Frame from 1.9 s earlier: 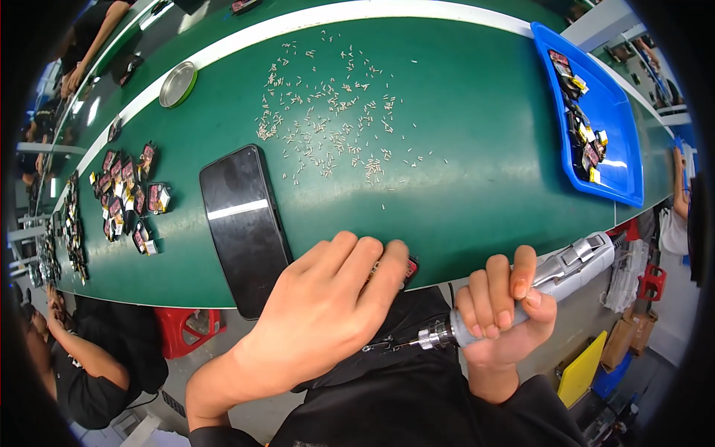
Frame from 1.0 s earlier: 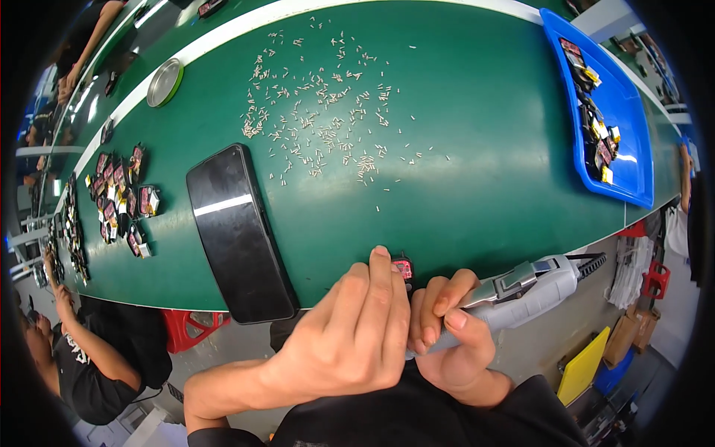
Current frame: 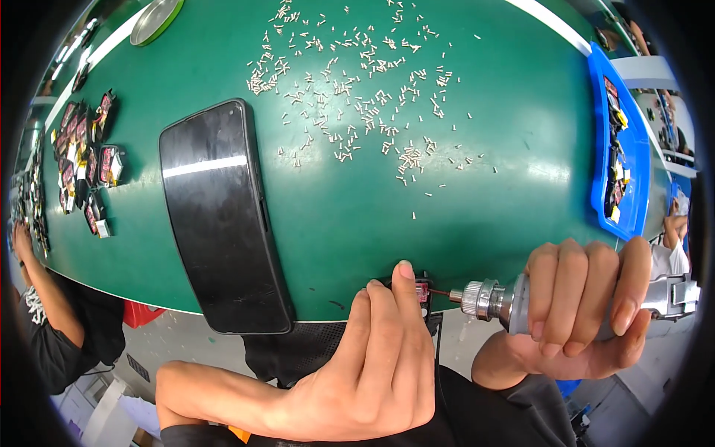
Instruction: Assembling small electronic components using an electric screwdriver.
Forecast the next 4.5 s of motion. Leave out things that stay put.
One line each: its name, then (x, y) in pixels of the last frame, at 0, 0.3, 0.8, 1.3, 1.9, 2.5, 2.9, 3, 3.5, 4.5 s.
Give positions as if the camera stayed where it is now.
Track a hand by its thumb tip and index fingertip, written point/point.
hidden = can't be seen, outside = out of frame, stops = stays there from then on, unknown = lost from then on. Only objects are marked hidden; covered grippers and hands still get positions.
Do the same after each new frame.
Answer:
silver electric screwdriver: (581, 304) (589, 319) (580, 335) (586, 322) (602, 317) (592, 307) (585, 305) (584, 304) (599, 336) (602, 301)
black smartphone: (223, 219) (223, 219) (223, 219) (223, 219) (223, 219) (223, 219) (223, 219) (223, 219) (223, 219) (229, 188)
small black and red electronic module: (420, 293) (423, 292) (423, 293) (426, 291) (428, 304) (423, 295) (425, 297) (425, 297) (429, 299) (321, 252)
left hand: (383, 309)/(390, 300) (426, 316)/(394, 297) (418, 318)/(384, 304) (420, 314)/(392, 300) (423, 348)/(410, 303) (394, 321)/(384, 297) (397, 322)/(382, 301) (397, 323)/(382, 301) (403, 327)/(381, 311) (337, 287)/(229, 195)
right hand: (644, 315)/(619, 315) (647, 344)/(631, 332) (643, 350)/(628, 342) (656, 325)/(634, 322) (640, 313)/(619, 317) (650, 306)/(625, 308) (645, 305)/(621, 305) (646, 307)/(621, 305) (611, 374)/(587, 350) (604, 290)/(589, 288)

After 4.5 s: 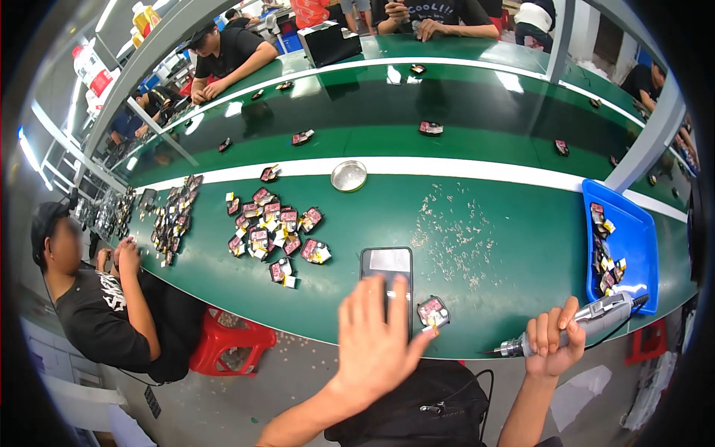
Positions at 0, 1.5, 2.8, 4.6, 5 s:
silver electric screwdriver: (575, 329) hidden (554, 327) stops
black smartphone: (387, 285) outside hidden hidden hidden
small black and red electronic module: hidden hidden (194, 157) (297, 132) hidden
small black and red electronic module: (225, 144) (225, 144) (225, 144) (225, 144) (400, 97)
left hand: (434, 335)/(403, 281) outside (420, 336)/(425, 308) (296, 123)/(294, 135) (371, 135)/(353, 125)
right hand: (573, 321)/(565, 325) (543, 306)/(538, 312) (566, 314)/(560, 320) (563, 323)/(557, 324) (554, 326)/(546, 329)

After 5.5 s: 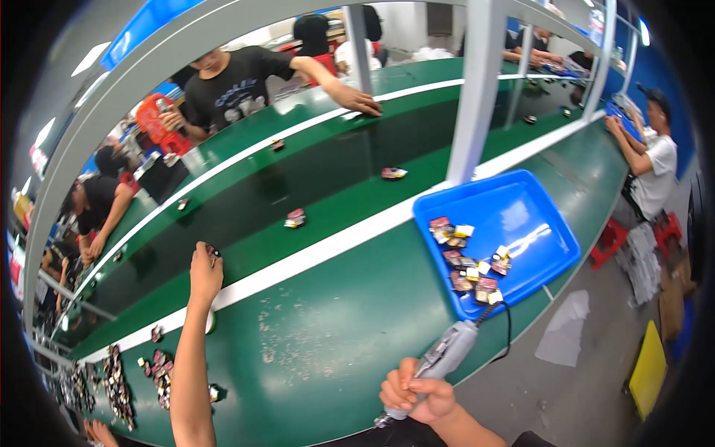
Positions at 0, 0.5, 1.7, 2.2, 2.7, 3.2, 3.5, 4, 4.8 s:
silver electric screwdriver: (430, 371) (430, 380) (431, 378) (431, 380) (422, 377) (426, 375) (428, 370) (432, 379) (348, 428)
small black and red electronic module: (212, 253) (453, 238) hidden hidden hidden hidden hidden hidden hidden
small blue scrap: hidden hidden (260, 330) outside hidden hidden hidden hidden hidden
left hand: (215, 259)/(207, 248) (472, 270)/(465, 234) (247, 326)/(247, 310) outside outside/(180, 435) (257, 306)/(256, 296) (261, 304)/(265, 294) (255, 354)/(251, 355) outside
right hand: (416, 382)/(411, 386) (421, 394)/(416, 395) (429, 381)/(428, 382) (437, 372)/(442, 370) (427, 365)/(432, 364) (429, 378)/(424, 380) (426, 377)/(425, 381) (435, 375)/(432, 378) (356, 421)/(363, 413)

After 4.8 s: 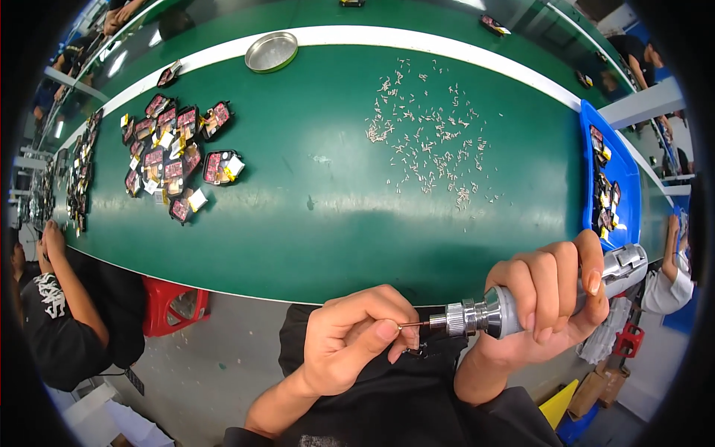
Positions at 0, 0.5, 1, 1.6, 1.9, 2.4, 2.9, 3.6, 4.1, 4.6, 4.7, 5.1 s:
silver electric screwdriver: (542, 299) (554, 298) (563, 269) (568, 260) (558, 266) (560, 267) (555, 264) (578, 279) (564, 289) (568, 294) (568, 295) (565, 283)
tiny silver screw: hidden hidden hidden hidden hidden hidden hidden hidden (433, 300) (437, 300) (442, 298) (450, 293)
left hand: (388, 324)/(409, 331) (412, 307)/(408, 313) (426, 283)/(438, 266) (380, 202)/(383, 199) (371, 193)/(381, 174) (383, 196)/(387, 179) (387, 175)/(388, 167) (417, 268)/(426, 278) (423, 291)/(440, 305) (431, 296)/(433, 305) (432, 293)/(432, 300) (438, 289)/(445, 286)
right hand: (602, 288)/(592, 280) (605, 296)/(596, 289) (592, 255)/(585, 253) (598, 246)/(594, 246) (584, 250)/(580, 249) (580, 252)/(575, 254) (576, 247)/(572, 249) (620, 266)/(609, 266) (614, 279)/(604, 279) (615, 287)/(605, 281) (615, 289)/(605, 284) (611, 272)/(602, 271)

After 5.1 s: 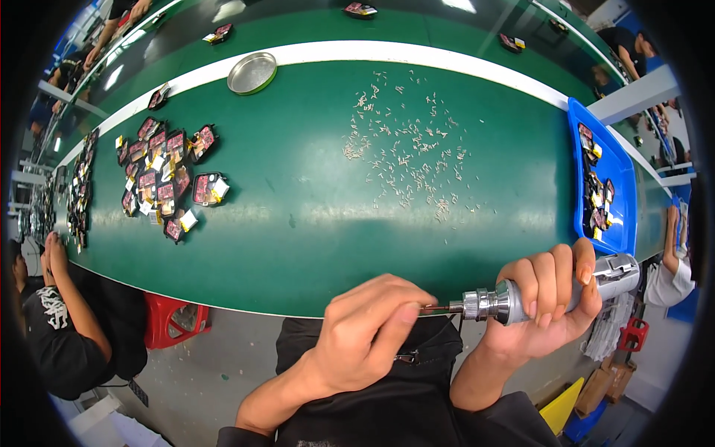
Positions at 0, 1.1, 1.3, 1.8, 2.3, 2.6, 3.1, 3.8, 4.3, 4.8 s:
silver electric screwdriver: (547, 293) (548, 288) (547, 283) (554, 270) (567, 271) (512, 272) (458, 319) (520, 263) (480, 237) (503, 237)
small black and red electronic module: (219, 34) (219, 34) (219, 34) (192, 35) (204, 35) (363, 243) (365, 247) (379, 272) (380, 271) (391, 278)
tiny silver screw: (427, 307) (430, 297) (430, 296) (448, 283) hidden hidden hidden (388, 276) hidden hidden
left hand: (415, 303)/(424, 299) (427, 301)/(436, 294) (410, 269)/(423, 253) (193, 51)/(194, 26) (214, 47)/(210, 30) (352, 280)/(361, 235) (359, 283)/(369, 251) (361, 297)/(368, 279) (366, 292)/(366, 275) (367, 306)/(378, 278)
right hand: (597, 280)/(588, 279) (593, 273)/(585, 274) (590, 269)/(581, 271) (580, 254)/(572, 258) (585, 258)/(579, 255) (532, 261)/(523, 264) (442, 315)/(437, 311) (587, 252)/(553, 252) (510, 222)/(501, 244) (466, 251)/(473, 253)

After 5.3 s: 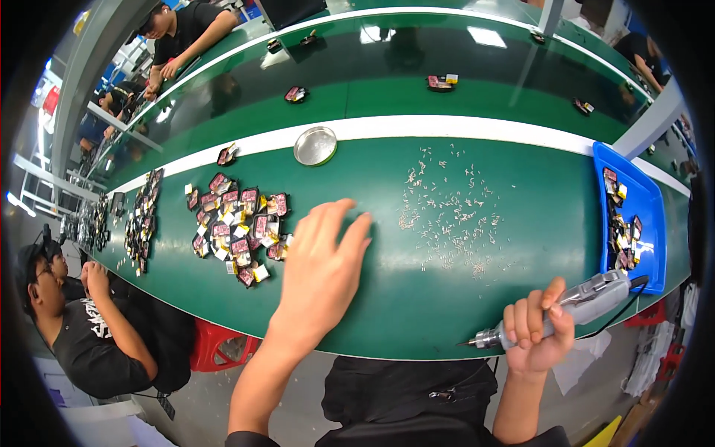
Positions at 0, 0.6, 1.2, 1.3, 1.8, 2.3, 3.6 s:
silver electric screwdriver: (553, 315) (558, 322) (538, 343) (540, 346) (546, 345) (573, 311) (481, 370)
small black and red electronic module: (296, 95) (296, 95) (296, 95) (296, 95) (296, 95) (296, 95) (423, 337)
tiny silver screw: hidden hidden (425, 364) (425, 362) (440, 354) (471, 327) hidden
left hand: (355, 242)/(363, 217) (370, 241)/(369, 236) (419, 356)/(429, 361) (417, 360)/(428, 365) (436, 352)/(435, 353) (334, 174)/(325, 142) (400, 355)/(416, 333)
right hand: (559, 307)/(552, 303) (552, 318)/(546, 316) (580, 331)/(571, 328) (585, 331)/(577, 327) (582, 338)/(576, 334) (598, 298)/(592, 297) (443, 371)/(436, 370)

